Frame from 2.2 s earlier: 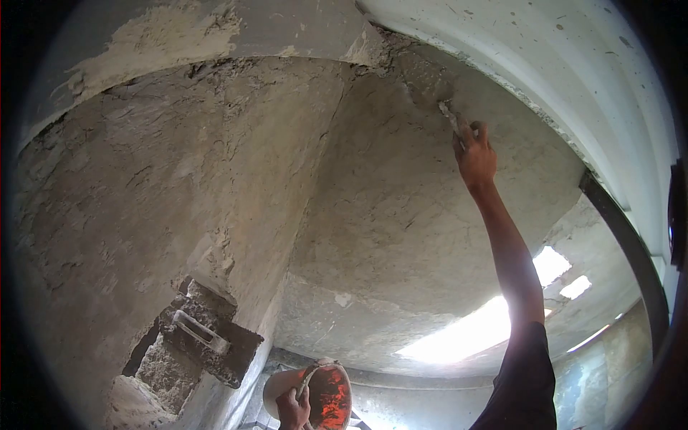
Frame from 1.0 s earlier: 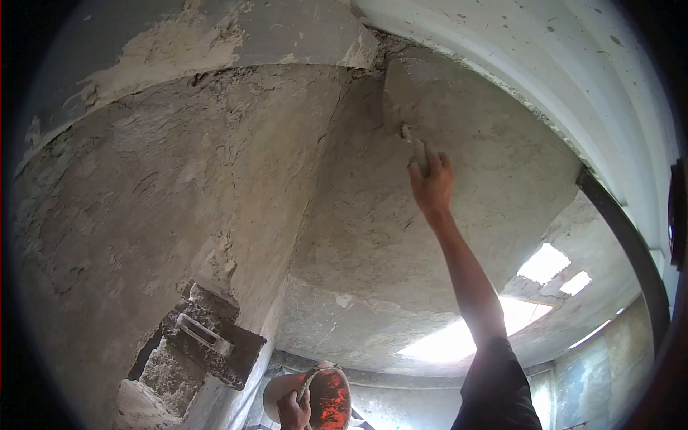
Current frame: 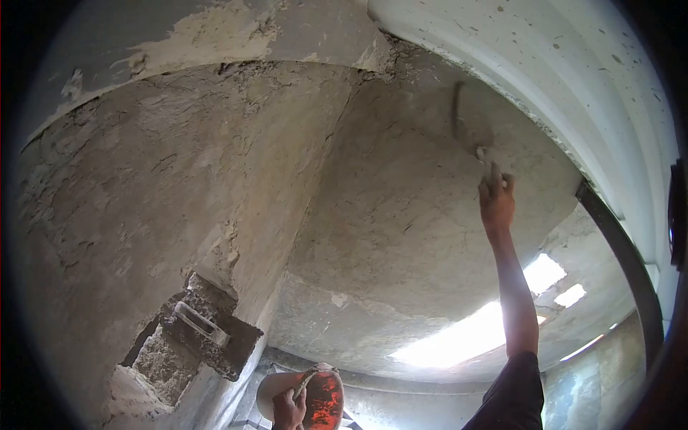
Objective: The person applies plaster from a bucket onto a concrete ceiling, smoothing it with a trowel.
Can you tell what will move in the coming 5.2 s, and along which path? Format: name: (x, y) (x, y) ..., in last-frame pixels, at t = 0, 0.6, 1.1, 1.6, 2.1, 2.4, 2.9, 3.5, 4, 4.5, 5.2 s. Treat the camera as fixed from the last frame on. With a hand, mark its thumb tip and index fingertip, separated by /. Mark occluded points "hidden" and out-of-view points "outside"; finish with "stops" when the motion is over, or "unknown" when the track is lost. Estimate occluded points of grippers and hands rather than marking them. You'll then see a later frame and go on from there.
pointed masonry trowel: (476, 138) (486, 148) (376, 410) (368, 424) outside outside (406, 371) (421, 127) (433, 92) (471, 100) (407, 136)
orange plaster-coated bucket: (307, 400) (309, 402) (324, 405) (361, 417) (387, 421) (380, 416) (341, 401) (307, 398) (300, 394) (307, 399) (306, 398)
left hand: (302, 391)/(296, 396) (306, 391)/(298, 399) (317, 396)/(310, 396) (347, 401)/(334, 405) (375, 405)/(361, 410) (368, 394)/(353, 400) (321, 391)/(309, 399) (299, 386)/(292, 393) (297, 383)/(291, 388) (302, 388)/(295, 395) (303, 388)/(295, 394)
right hand: (484, 183)/(495, 163) (490, 190)/(500, 170) outside/(393, 424) (383, 429)/(380, 426) outside outside (420, 404)/(410, 392) (456, 174)/(455, 148) (479, 125)/(475, 110) (501, 148)/(503, 127) (431, 179)/(435, 157)

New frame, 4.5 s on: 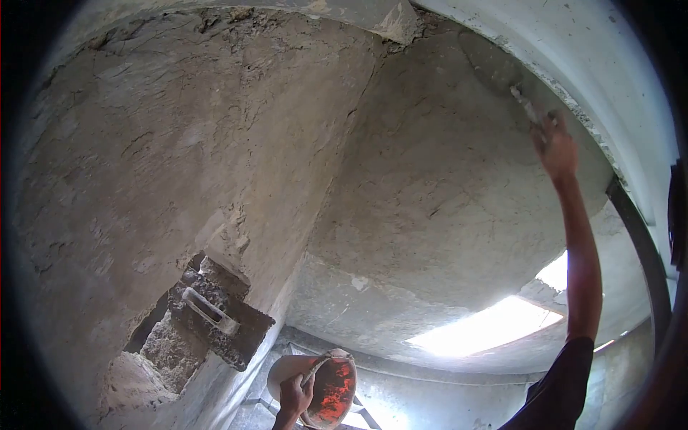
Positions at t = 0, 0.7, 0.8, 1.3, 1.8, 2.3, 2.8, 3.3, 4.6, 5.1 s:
pointed masonry trowel: (505, 78) (437, 114) (437, 118) (418, 125) (425, 112) (451, 105) (437, 109) (457, 134) (396, 250) (445, 140)
left hand: (313, 376)/(306, 383) (314, 376)/(305, 382) (314, 377)/(306, 382) (314, 378)/(306, 384) (317, 378)/(307, 384) (315, 378)/(306, 385) (316, 378)/(307, 385) (313, 379)/(305, 385) (311, 386)/(303, 392) (309, 390)/(301, 395)
right hand: (537, 133)/(539, 111) (462, 161)/(467, 138) (464, 166)/(468, 139) (448, 167)/(450, 140) (452, 159)/(456, 134) (471, 154)/(477, 129) (462, 162)/(462, 138) (474, 190)/(484, 165) (413, 285)/(418, 265) (451, 191)/(460, 170)

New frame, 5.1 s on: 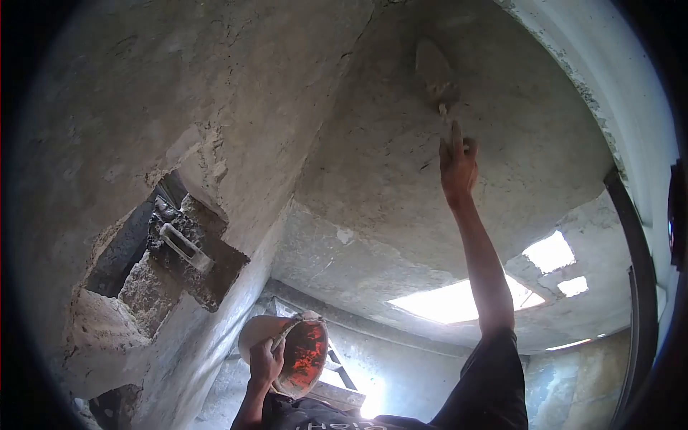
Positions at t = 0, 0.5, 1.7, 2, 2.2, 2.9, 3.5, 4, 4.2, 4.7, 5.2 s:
pointed masonry trowel: (441, 91) (367, 281) (346, 378) (345, 383) (347, 384) (359, 391) (373, 332) (403, 215) (438, 139) (474, 32) (491, 33)
orange plaster-coated bucket: (288, 353) (292, 351) (382, 377) (385, 374) (389, 375) (365, 352) (311, 356) (292, 336) (286, 327) stops
left hand: (283, 340)/(276, 346) (283, 339)/(275, 344) (364, 370)/(352, 375) (367, 365)/(353, 372) (375, 365)/(360, 372) (339, 340)/(329, 335) (290, 353)/(279, 360) (276, 328)/(268, 337) (271, 323)/(265, 331) stops
right hand: (443, 143)/(454, 123) (381, 310)/(384, 294) (365, 393)/(363, 383) (362, 400)/(363, 389) (362, 402)/(363, 391) (378, 416)/(372, 399) (373, 369)/(370, 359) (396, 256)/(393, 253) (438, 194)/(452, 172) (496, 81)/(504, 62) (511, 78)/(518, 57)

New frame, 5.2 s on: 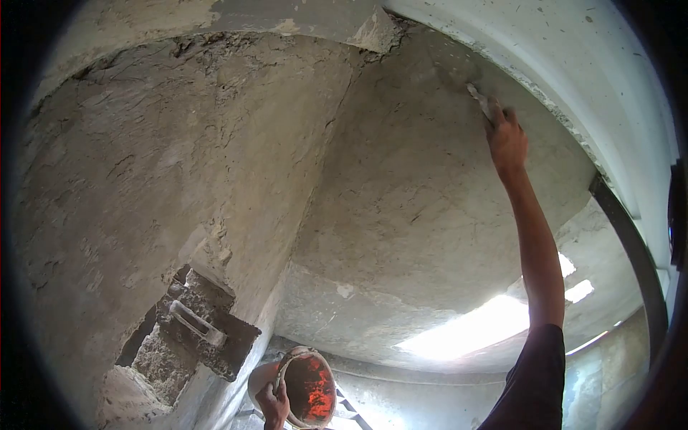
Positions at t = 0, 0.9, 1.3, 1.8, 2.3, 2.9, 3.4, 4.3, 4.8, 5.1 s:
pointed masonry trowel: (464, 78) (457, 74) (491, 107) (442, 93) (447, 71) (460, 88) (463, 87) (444, 101) (434, 112) (461, 98)
right hand: (487, 121)/(492, 98) (480, 118)/(486, 94) (504, 153)/(517, 132) (464, 138)/(472, 116) (475, 117)/(482, 94) (491, 135)/(497, 112) (499, 127)/(501, 100) (479, 147)/(481, 127) (471, 146)/(476, 124) (491, 143)/(497, 122)

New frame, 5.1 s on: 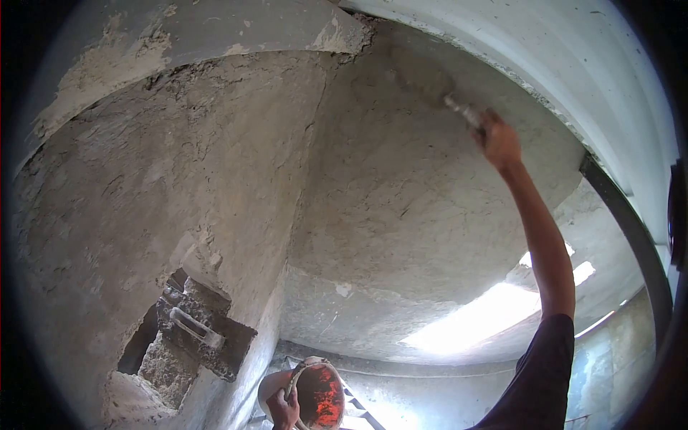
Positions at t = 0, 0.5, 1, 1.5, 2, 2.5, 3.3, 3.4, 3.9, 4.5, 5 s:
pointed masonry trowel: (436, 89) (399, 197) (400, 424) outside outside (400, 425) outside outside (373, 429) outside outside
orange plaster-coated bucket: (307, 396) (309, 396) (334, 402) (360, 405) (389, 410) (367, 415) (375, 420) (375, 421) (376, 421) (370, 422) (364, 418)
left hand: (293, 388)/(288, 397) (295, 389)/(287, 397) (306, 391)/(299, 387) (335, 394)/(325, 396) (372, 403)/(359, 411) (343, 407)/(331, 408) (352, 414)/(341, 416) (353, 414)/(342, 416) (352, 414)/(342, 415) (344, 417)/(335, 419) (334, 416)/(324, 416)
right hand: (470, 132)/(475, 110) (436, 224)/(432, 204) outside outside outside outside outside outside outside outside outside

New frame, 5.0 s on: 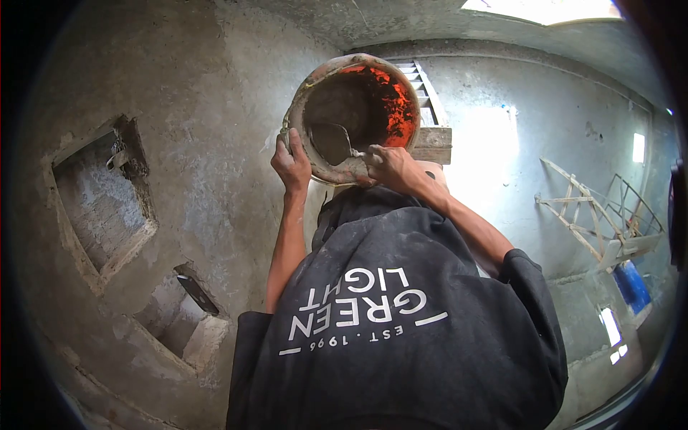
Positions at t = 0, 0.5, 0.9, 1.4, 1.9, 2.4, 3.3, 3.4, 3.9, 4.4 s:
pointed masonry trowel: (340, 147) (351, 152) (350, 71) hidden hidden hidden hidden hidden hidden hidden
orange plaster-coated bucket: (353, 118) (337, 111) (317, 121) (300, 128) (298, 118) (289, 119) (296, 119) (298, 118) (300, 115) hidden
left hand: (293, 132)/(292, 134) (282, 128)/(281, 131) (274, 151)/(275, 150) (268, 159)/(278, 161) (268, 148)/(273, 145) (260, 148)/(263, 143) (265, 144)/(268, 140) stops
right hand: (373, 168)/(371, 158) (391, 182)/(387, 162) (385, 119)/(380, 90) unknown

